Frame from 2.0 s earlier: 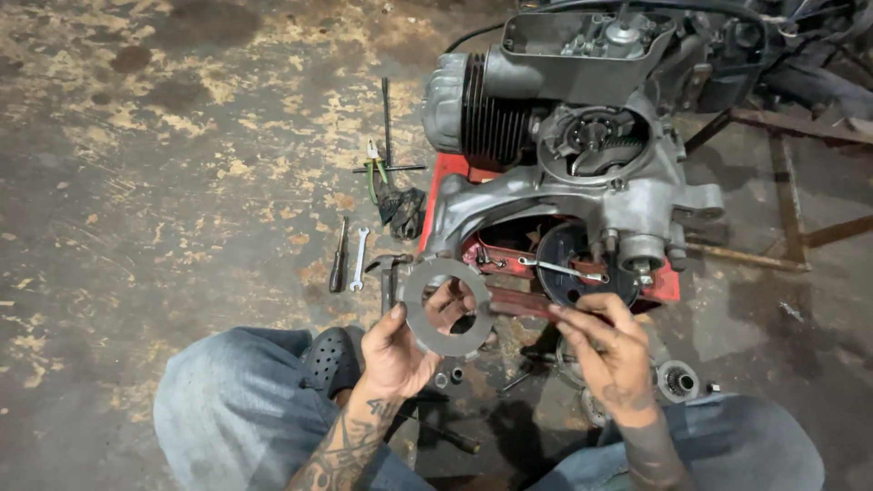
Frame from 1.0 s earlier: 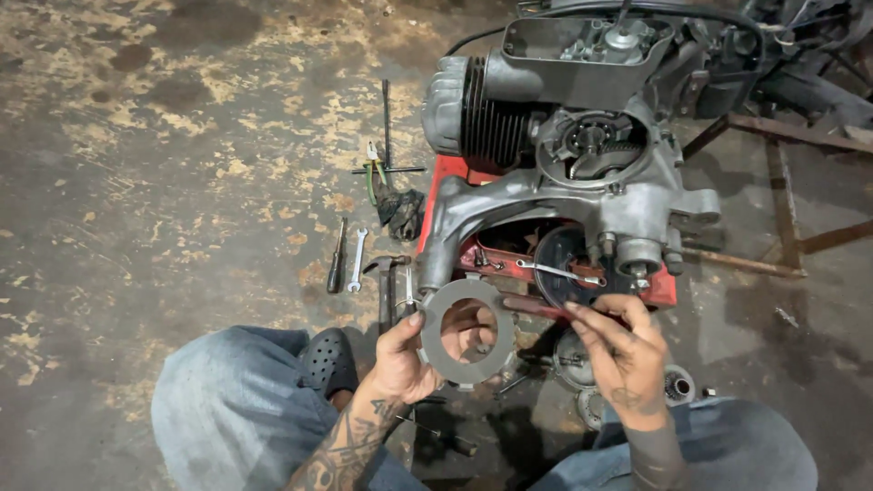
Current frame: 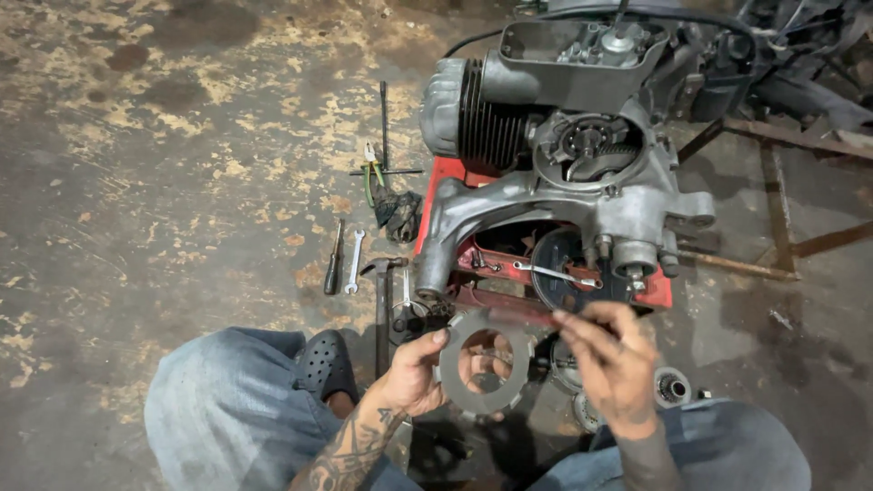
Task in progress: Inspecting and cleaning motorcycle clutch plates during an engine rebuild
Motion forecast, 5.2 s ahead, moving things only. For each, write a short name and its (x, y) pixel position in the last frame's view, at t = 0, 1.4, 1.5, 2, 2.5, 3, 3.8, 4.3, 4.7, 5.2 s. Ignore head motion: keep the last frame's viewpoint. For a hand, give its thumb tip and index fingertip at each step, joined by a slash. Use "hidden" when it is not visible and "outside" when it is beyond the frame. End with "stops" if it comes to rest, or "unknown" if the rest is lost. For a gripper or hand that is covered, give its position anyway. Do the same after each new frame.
ring-shaped clutch plate: (484, 361) (480, 336) (475, 329) (450, 302) (451, 314) (453, 314) (463, 338) (483, 363) (487, 362) (492, 352)
red-handled flat blade tool: (532, 318) (493, 353) (486, 360) (505, 341) (521, 326) (528, 325) (546, 315) (536, 314) (521, 322) (508, 327)
left hand: (445, 332)/(496, 321) (445, 320)/(488, 310) (437, 311)/(480, 300) (407, 295)/(451, 278) (404, 310)/(447, 283) (402, 312)/(449, 284) (414, 322)/(473, 298) (441, 342)/(488, 321) (448, 337)/(498, 319) (456, 331)/(498, 320)
right hand: (567, 335)/(560, 315) (536, 366)/(521, 343) (532, 367)/(516, 349) (541, 353)/(531, 334) (558, 343)/(551, 321) (558, 338)/(553, 320) (578, 328)/(574, 309) (566, 331)/(564, 313) (560, 341)/(552, 318) (545, 348)/(540, 327)

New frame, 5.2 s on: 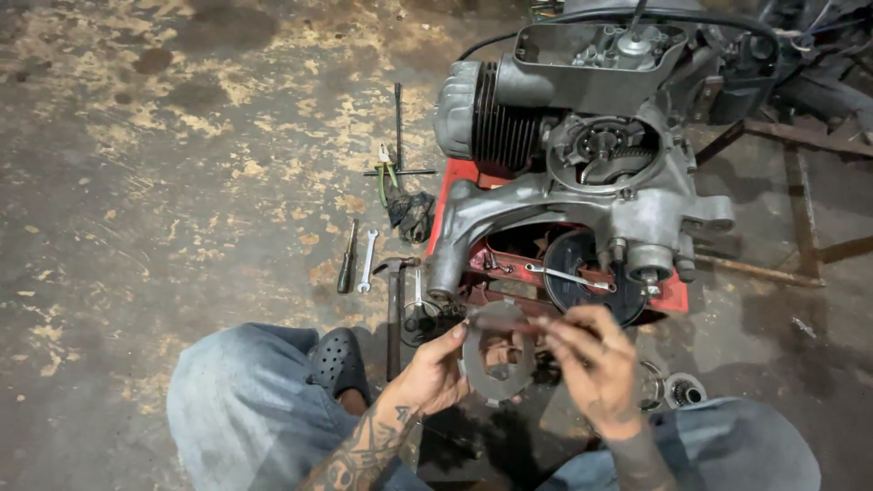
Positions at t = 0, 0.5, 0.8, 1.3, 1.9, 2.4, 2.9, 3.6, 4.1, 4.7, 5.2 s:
ring-shaped clutch plate: (499, 351) (486, 326) (459, 306) (456, 305) (460, 313) (470, 329) (496, 328) (515, 334) (512, 343) (531, 344) (525, 338)
red-handled flat blade tool: (516, 326) (500, 349) (501, 346) (514, 333) (537, 319) (541, 315) (593, 308) (547, 359) (559, 368) (573, 367) (586, 371)
left hand: (464, 329)/(505, 319) (451, 314)/(486, 300) (419, 306)/(452, 277) (411, 309)/(446, 278) (409, 308)/(450, 286) (421, 306)/(481, 302) (446, 311)/(496, 301) (492, 325)/(523, 314) (494, 359)/(506, 285) (511, 390)/(524, 282) (485, 359)/(517, 285)
right hand: (552, 347)/(548, 326) (533, 358)/(524, 338) (537, 359)/(528, 339) (550, 347)/(542, 330) (570, 339)/(567, 319) (572, 330)/(567, 314) (591, 326)/(581, 301) (525, 366)/(540, 362) (558, 399)/(545, 368) (589, 391)/(584, 382) (596, 386)/(602, 376)

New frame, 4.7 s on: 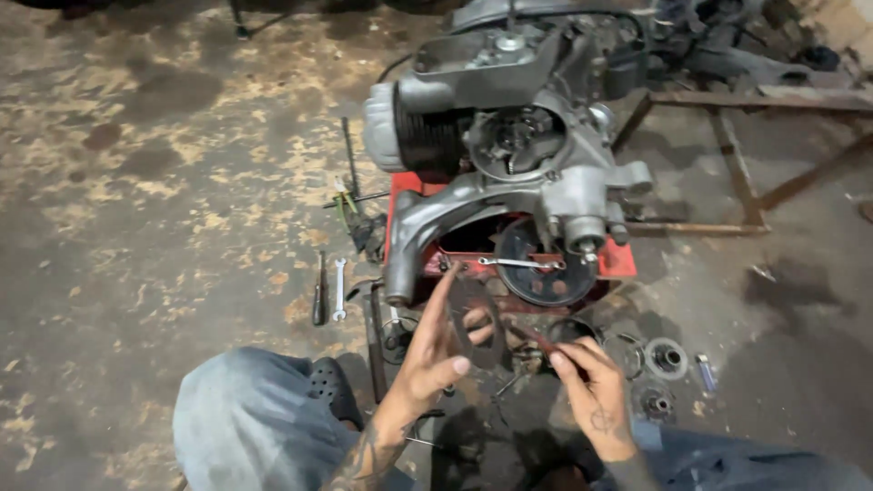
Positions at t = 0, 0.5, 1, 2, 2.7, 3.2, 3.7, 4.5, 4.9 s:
ring-shaped clutch plate: (477, 323) (476, 320) (467, 332) (467, 362) (500, 378) (494, 346) (452, 316) (443, 324) (436, 323)
red-handled flat blade tool: (537, 341) (548, 340) (529, 354) (517, 350) (519, 337) (513, 346) (509, 342) (504, 348) (518, 336)
left hand: (464, 369)/(462, 269) (439, 348)/(463, 274) (421, 342)/(462, 304) (414, 348)/(472, 338) (459, 359)/(507, 360) (461, 351)/(492, 314) (452, 357)/(428, 272) (433, 366)/(414, 277) (416, 358)/(415, 278)
right hand: (555, 359)/(551, 352) (560, 352)/(563, 342) (546, 364)/(554, 357) (540, 357)/(549, 344) (538, 346)/(546, 333) (528, 358)/(534, 345) (527, 355)/(530, 350) (521, 361)/(528, 353) (532, 348)/(537, 342)

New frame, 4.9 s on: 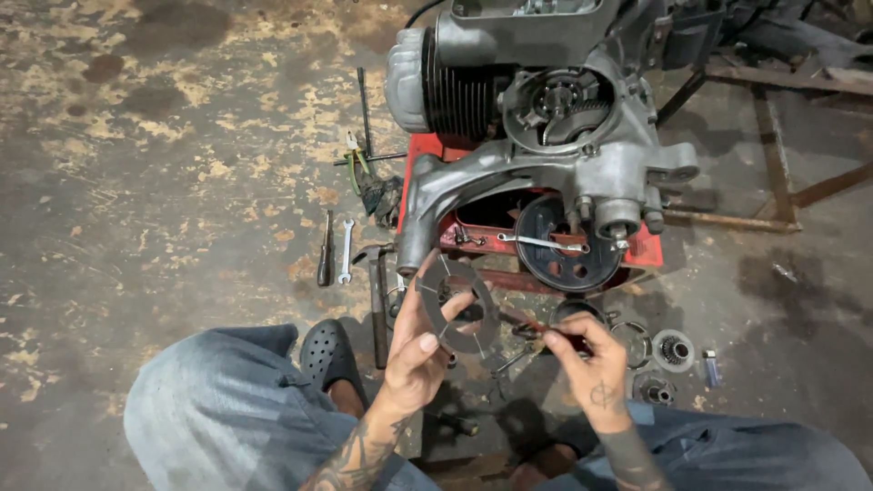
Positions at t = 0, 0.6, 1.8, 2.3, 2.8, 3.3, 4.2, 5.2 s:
ring-shaped clutch plate: (457, 307) (481, 319) (498, 350) (508, 358) (508, 349) (502, 330) (458, 306) (479, 333)
left hand: (435, 343)/(438, 256) (432, 323)/(469, 290) (446, 335)/(501, 324) (462, 336)/(514, 343) (467, 331)/(515, 327) (474, 336)/(495, 295) (418, 326)/(441, 266) (426, 331)/(479, 306)
right hand: (548, 341)/(554, 335) (551, 345)/(564, 336) (567, 337)/(579, 330) (556, 333)/(570, 329) (544, 343)/(559, 339) (543, 345)/(555, 339) (550, 344)/(559, 339) (561, 342)/(573, 337)

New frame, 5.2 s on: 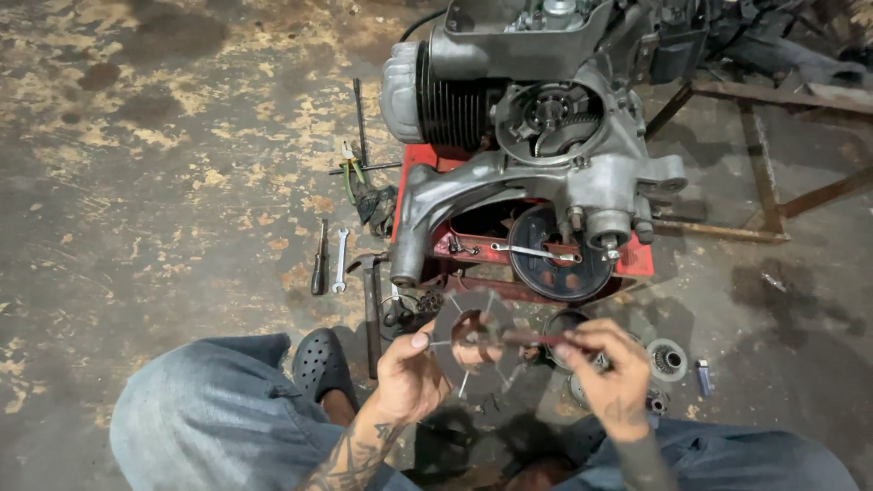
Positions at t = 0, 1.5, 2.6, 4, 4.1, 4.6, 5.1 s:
ring-shaped clutch plate: (476, 341) (504, 352) (456, 314) (500, 364) (502, 366) (513, 377) (491, 336)
red-handled flat blade tool: (543, 340) (530, 339) (533, 338) (558, 322) (545, 332) (526, 346) (520, 347)
left hand: (423, 339)/(477, 315) (471, 345)/(500, 318) (416, 341)/(435, 265) (448, 358)/(502, 323) (450, 358)/(505, 330) (477, 359)/(517, 344) (464, 345)/(476, 285)
right hand: (558, 351)/(570, 346) (547, 354)/(559, 347) (548, 351)/(558, 344) (570, 335)/(580, 328) (561, 346)/(572, 339) (543, 357)/(557, 348) (540, 361)/(553, 355)

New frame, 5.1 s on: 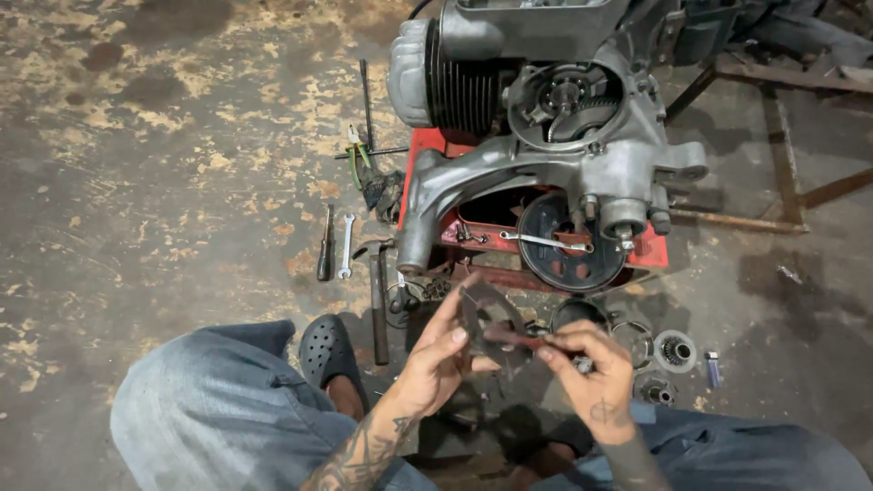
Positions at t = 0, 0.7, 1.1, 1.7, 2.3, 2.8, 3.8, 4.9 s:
ring-shaped clutch plate: (494, 329) (469, 308) (457, 302) (466, 315) (476, 329) (501, 350) (506, 351) (486, 330)
red-handled flat blade tool: (524, 340) (527, 340) (529, 340) (542, 321) (538, 332) (543, 321) (525, 338) (543, 324)
left hand: (466, 338)/(478, 277) (439, 324)/(452, 259) (414, 321)/(442, 254) (421, 328)/(457, 267) (424, 333)/(471, 278) (449, 350)/(500, 299) (467, 337)/(496, 308) (470, 309)/(473, 286)
right hand: (543, 354)/(556, 348) (545, 352)/(559, 343) (546, 354)/(559, 347) (559, 335)/(570, 331) (556, 346)/(572, 338) (561, 336)/(572, 329) (545, 351)/(558, 341) (517, 341)/(522, 336)

